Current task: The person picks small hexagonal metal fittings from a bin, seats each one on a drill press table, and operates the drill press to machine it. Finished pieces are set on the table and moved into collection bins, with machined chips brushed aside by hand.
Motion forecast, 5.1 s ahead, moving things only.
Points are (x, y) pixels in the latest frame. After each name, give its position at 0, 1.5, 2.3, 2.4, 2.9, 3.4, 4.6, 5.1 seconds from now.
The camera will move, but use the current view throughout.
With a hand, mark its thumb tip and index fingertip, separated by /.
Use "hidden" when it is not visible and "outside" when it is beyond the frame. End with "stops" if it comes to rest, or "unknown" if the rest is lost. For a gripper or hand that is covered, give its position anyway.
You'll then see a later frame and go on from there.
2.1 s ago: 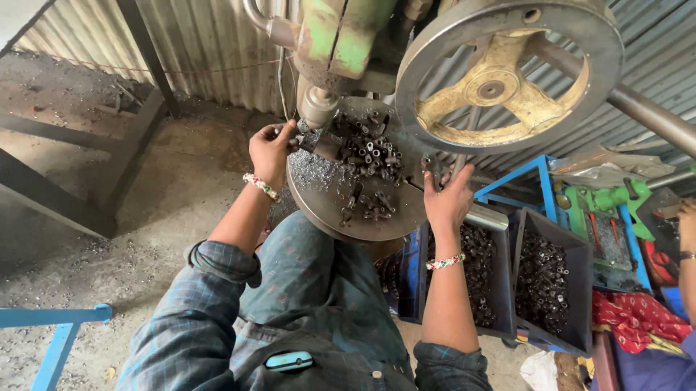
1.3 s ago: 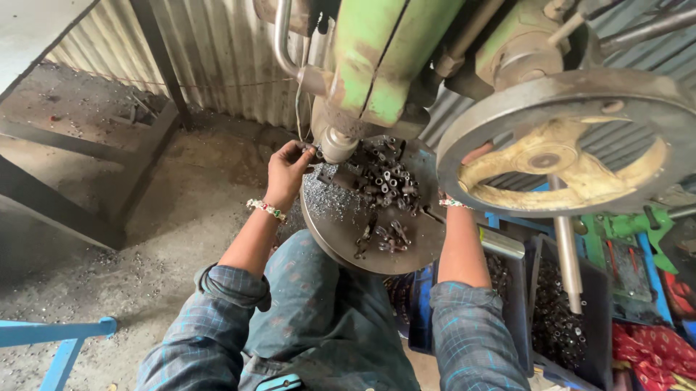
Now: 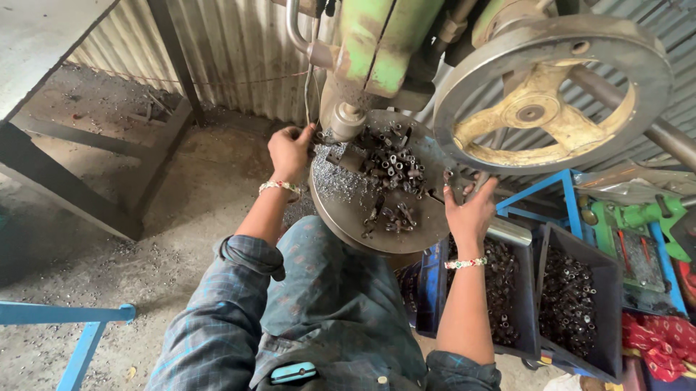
yellow spoked handwheel with feed lever: (531, 112) (504, 104) (468, 92) (464, 94) (454, 90) (406, 79) (392, 68) (429, 78)
handful of dark hex fittings: (310, 139) (268, 114) hidden hidden hidden hidden hidden hidden
small heap of dark hex fittings: (394, 217) (394, 217) (393, 225) (390, 225) (381, 218) (327, 283) hidden hidden
left hand: (310, 124)/(302, 135) (249, 108)/(248, 106) (398, 248)/(403, 224) (395, 252)/(401, 224) (387, 228)/(392, 217) (318, 257)/(331, 262) (402, 247)/(413, 237) (412, 207)/(418, 196)
right hand: (446, 188)/(481, 178) (448, 195)/(478, 188) (444, 192)/(474, 184) (444, 192)/(475, 184) (443, 191)/(474, 183) (436, 192)/(474, 178) (433, 189)/(457, 178) (441, 187)/(468, 178)

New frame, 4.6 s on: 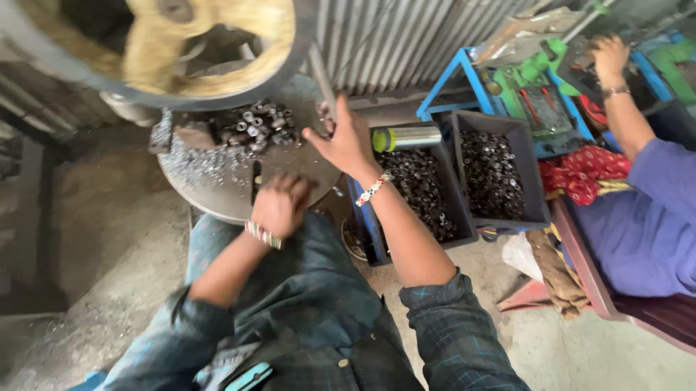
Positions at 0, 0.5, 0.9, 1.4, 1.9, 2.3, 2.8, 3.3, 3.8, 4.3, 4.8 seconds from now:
yellow spoked handwheel with feed lever: (176, 10) (232, 6) (261, 0) (300, 4) (335, 11) (352, 23) (399, 70) (370, 28) (360, 21) (389, 39) (403, 50)
handful of dark hex fittings: hidden hidden (287, 143) (200, 180) (157, 144) (162, 141) (154, 136) (124, 144) (153, 137) (165, 144) (165, 141)
left hand: (308, 202)/(315, 187) (308, 156)/(311, 141) (302, 167)/(310, 148) (203, 169)/(201, 161) (147, 128)/(156, 131) (153, 118)/(165, 120) (157, 124)/(162, 126) (107, 127)/(118, 136) (142, 117)/(146, 127) (158, 123)/(164, 134) (158, 119)/(166, 124)
right hand: (304, 131)/(322, 109) (312, 126)/(333, 105) (315, 124)/(336, 105) (320, 122)/(341, 101) (321, 122)/(341, 101) (320, 118)/(336, 98) (324, 44)/(339, 17) (326, 127)/(349, 111) (322, 124)/(346, 103) (314, 105)/(330, 77) (317, 53)/(332, 20)

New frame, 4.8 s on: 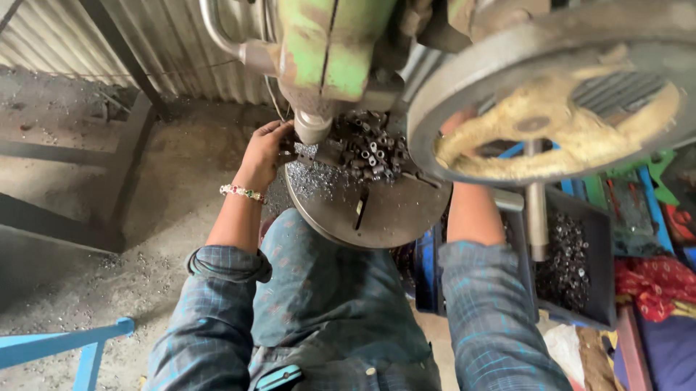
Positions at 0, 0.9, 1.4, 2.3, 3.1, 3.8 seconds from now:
yellow spoked handwheel with feed lever: (532, 124) (462, 69) (457, 66) (479, 80) (483, 123) (484, 98)
handful of dark hex fittings: hidden (367, 150) (374, 184) (276, 143) (284, 148) (251, 134)
left hand: (288, 122)/(292, 128) (374, 164)/(372, 159) (376, 193)/(373, 182) (288, 143)/(277, 133) (285, 125)/(288, 135) (252, 120)/(254, 131)
right hand: (443, 101)/(472, 79) (432, 168)/(469, 153) (432, 166)/(469, 154) (434, 167)/(463, 159) (426, 125)/(445, 110) (430, 172)/(463, 158)

